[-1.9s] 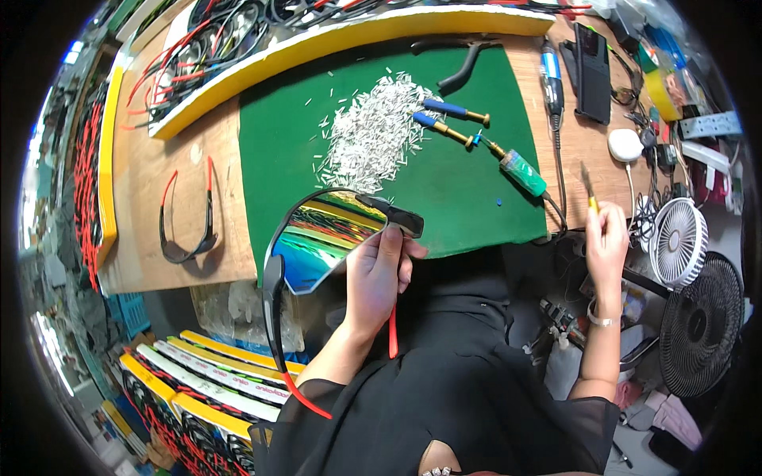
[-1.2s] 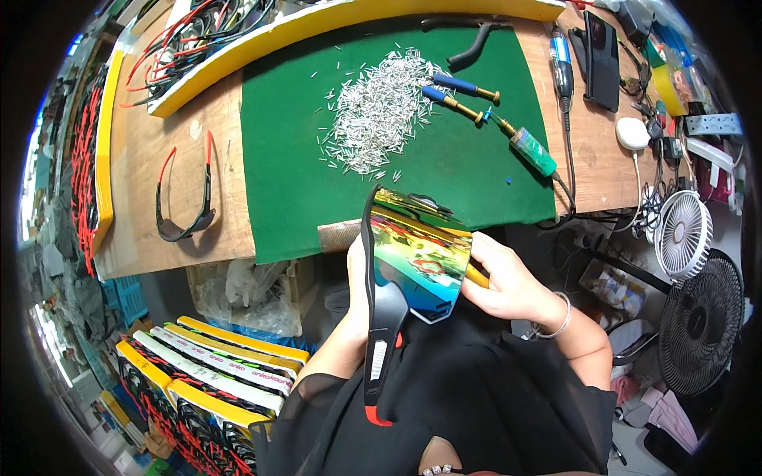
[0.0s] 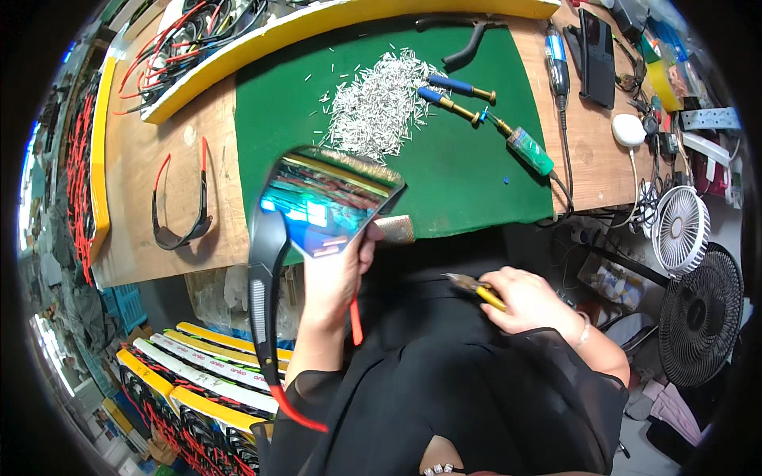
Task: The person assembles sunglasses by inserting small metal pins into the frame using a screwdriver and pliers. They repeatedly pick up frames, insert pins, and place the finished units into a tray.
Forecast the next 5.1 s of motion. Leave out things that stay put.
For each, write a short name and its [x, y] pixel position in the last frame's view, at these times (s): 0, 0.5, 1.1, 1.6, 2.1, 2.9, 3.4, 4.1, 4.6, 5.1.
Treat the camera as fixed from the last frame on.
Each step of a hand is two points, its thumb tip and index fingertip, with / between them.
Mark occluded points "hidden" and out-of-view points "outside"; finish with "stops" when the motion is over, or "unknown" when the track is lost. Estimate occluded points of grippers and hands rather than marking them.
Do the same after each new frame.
black mirrored sunglasses with red tips: [319, 208] [422, 232] [455, 192] [440, 219] [423, 212] [350, 188] [335, 203] [322, 203] [326, 202] [327, 197]
yellow-handled pliers: [482, 292] [600, 164] [603, 173] stops
green electric screwdriver: [529, 151] [529, 151] [529, 151] [529, 151] [529, 151] [524, 146] [449, 212] [441, 193] [444, 186] [467, 198]
left hand: [351, 201]/[369, 217] [407, 224]/[421, 244] [421, 249]/[436, 238] [423, 246]/[437, 238] [418, 237]/[434, 242] [395, 234]/[412, 241] [364, 223]/[380, 236] [357, 224]/[377, 237] [365, 223]/[387, 232] [367, 220]/[396, 228]
right hand: [489, 306]/[488, 278] [592, 174]/[614, 158] [449, 202]/[440, 195] [448, 210]/[439, 205] [436, 215]/[432, 209] [521, 158]/[531, 131] [448, 220]/[432, 190] [430, 208]/[414, 179] [427, 201]/[408, 165] [455, 218]/[416, 187]

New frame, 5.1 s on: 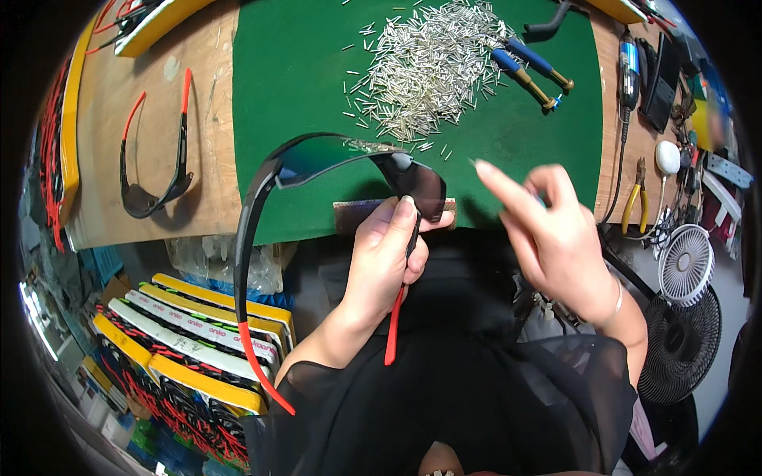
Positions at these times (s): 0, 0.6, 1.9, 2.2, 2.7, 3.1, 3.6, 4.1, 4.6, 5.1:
black mirrored sunglasses with red tips: [351, 157] [367, 148] [384, 144] [379, 145] [398, 131] [402, 158] [495, 182] [512, 153] [420, 259] [447, 312]
green electric screwdriver: [536, 200] [486, 240] [477, 231] [473, 229] [470, 227] [567, 151] [577, 166] stops
left hand: [403, 196]/[433, 209] [406, 194]/[431, 209] [408, 189]/[439, 209] [409, 195]/[437, 206] [411, 189]/[438, 210] [430, 191]/[451, 206] [462, 246]/[467, 220] [463, 242]/[471, 229] [381, 183]/[376, 148] [456, 241]/[464, 208]
right hand: [512, 216]/[482, 172] [486, 244]/[452, 216] [471, 233]/[463, 216] [467, 233]/[458, 215] [466, 231]/[451, 207] [550, 159]/[559, 125] [504, 193]/[499, 172] [512, 179]/[505, 165] [425, 262]/[436, 260] [465, 182]/[455, 168]

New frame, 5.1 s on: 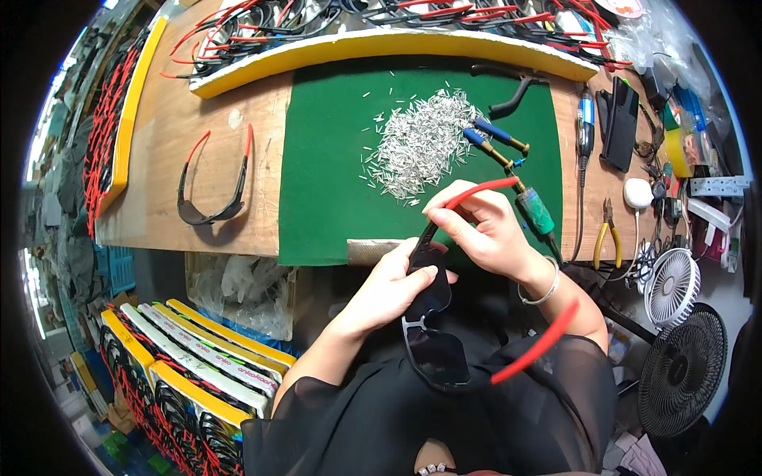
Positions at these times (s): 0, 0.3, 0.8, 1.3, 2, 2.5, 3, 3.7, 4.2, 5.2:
black mirrored sunglasses with red tips: [426, 321] [428, 325] [233, 269] [229, 224] [240, 215] [217, 220] outside outside outside outside
black mirrored sunglasses with red tips: [210, 215] [210, 215] [210, 215] [210, 215] [235, 206] [213, 210] outside outside outside outside
left hand: [435, 269]/[443, 248] [437, 273]/[444, 249] [193, 257]/[184, 238] [187, 208]/[182, 208] [202, 195]/[182, 189] [176, 202]/[184, 195] [239, 144]/[227, 131] [243, 152]/[233, 138] [236, 156]/[231, 144] [328, 36]/[317, 27]
right hand: [435, 220]/[429, 211] [441, 210]/[433, 206] [448, 225]/[446, 220] [453, 222]/[451, 219] [368, 229]/[360, 215] [231, 222]/[220, 207] outside [239, 4]/outside outside [392, 32]/[391, 26]

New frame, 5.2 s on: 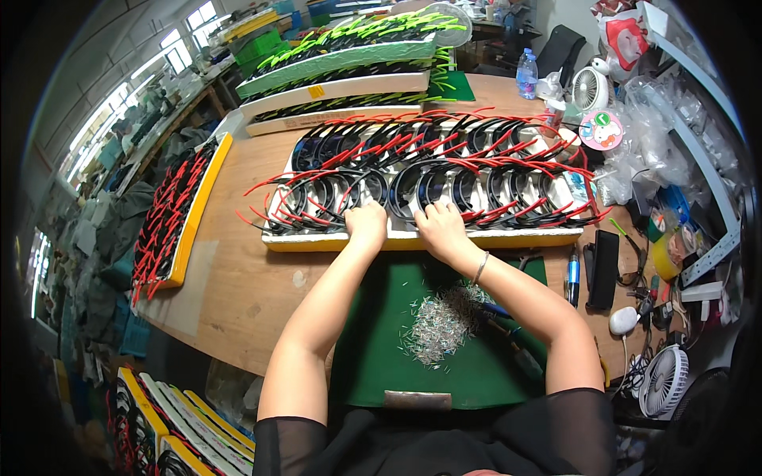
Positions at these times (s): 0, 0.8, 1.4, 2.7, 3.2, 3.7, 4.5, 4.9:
black mirrored sunglasses with red tips: [379, 194] [347, 348] [343, 340] [415, 346] [415, 360] [420, 366] [417, 378] [429, 395]
black mirrored sunglasses with red tips: [367, 190] [345, 337] [340, 326] [355, 330] stops
blue and brass screwdriver: [498, 324] [498, 324] [498, 324] [498, 324] [487, 312] [498, 316] [476, 413] [473, 411]
left hand: [374, 219]/[365, 209] [310, 351]/[319, 340] [318, 323]/[320, 316] [445, 389]/[449, 399] [437, 392]/[450, 402] [444, 397]/[454, 411] stops
right hand: [423, 225]/[423, 219] [415, 299]/[413, 282] [377, 332]/[376, 317] [452, 432]/[446, 424] [492, 313]/[497, 305] [496, 325]/[500, 317] [481, 415]/[481, 408] [472, 415]/[478, 411]

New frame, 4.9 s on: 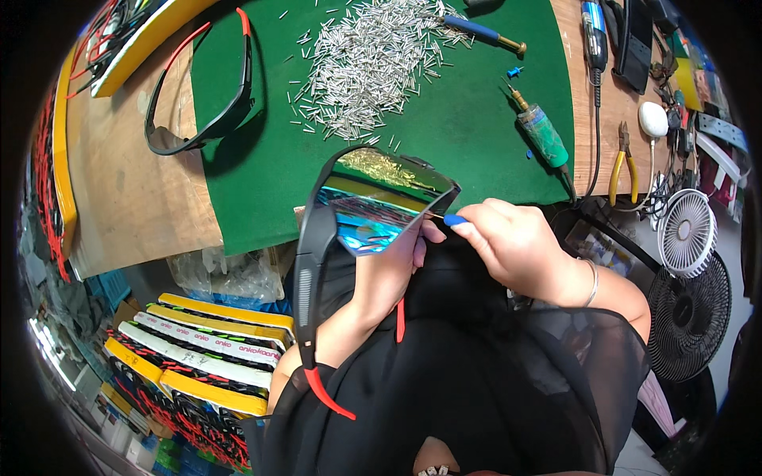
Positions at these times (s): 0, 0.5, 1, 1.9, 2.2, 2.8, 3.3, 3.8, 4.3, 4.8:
black mirrored sunglasses with red tips: [375, 202] [351, 186] [352, 192] [372, 195] [367, 195] [372, 197] [400, 201] [381, 196] [401, 202] [396, 195]

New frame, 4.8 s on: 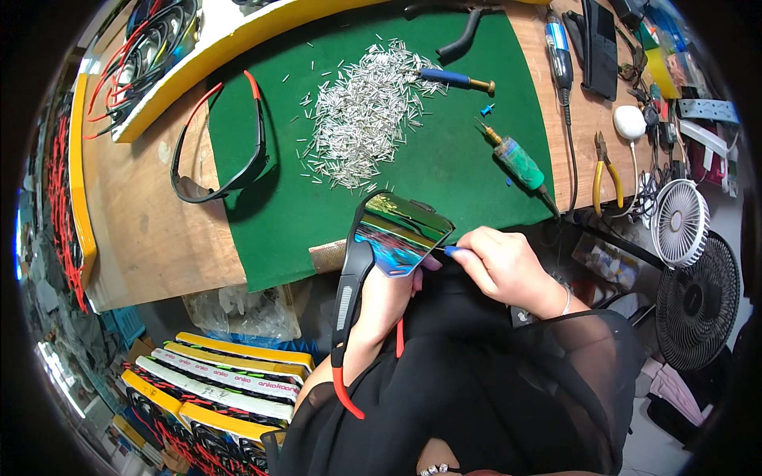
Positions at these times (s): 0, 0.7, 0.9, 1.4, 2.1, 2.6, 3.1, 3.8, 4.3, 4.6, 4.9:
blue and brass screwdriver: [452, 251] [463, 255] [454, 253] [462, 257] [462, 257] [454, 255] [464, 258] [464, 257] [457, 255] [458, 256] [467, 261]
left hand: [416, 236]/[430, 255] [414, 240]/[428, 259] [414, 238]/[428, 256] [415, 237]/[429, 256] [415, 236]/[429, 254] [414, 237]/[428, 255] [413, 239]/[426, 255] [414, 236]/[427, 256] [416, 236]/[427, 253] [413, 237]/[426, 252] [413, 236]/[424, 240]

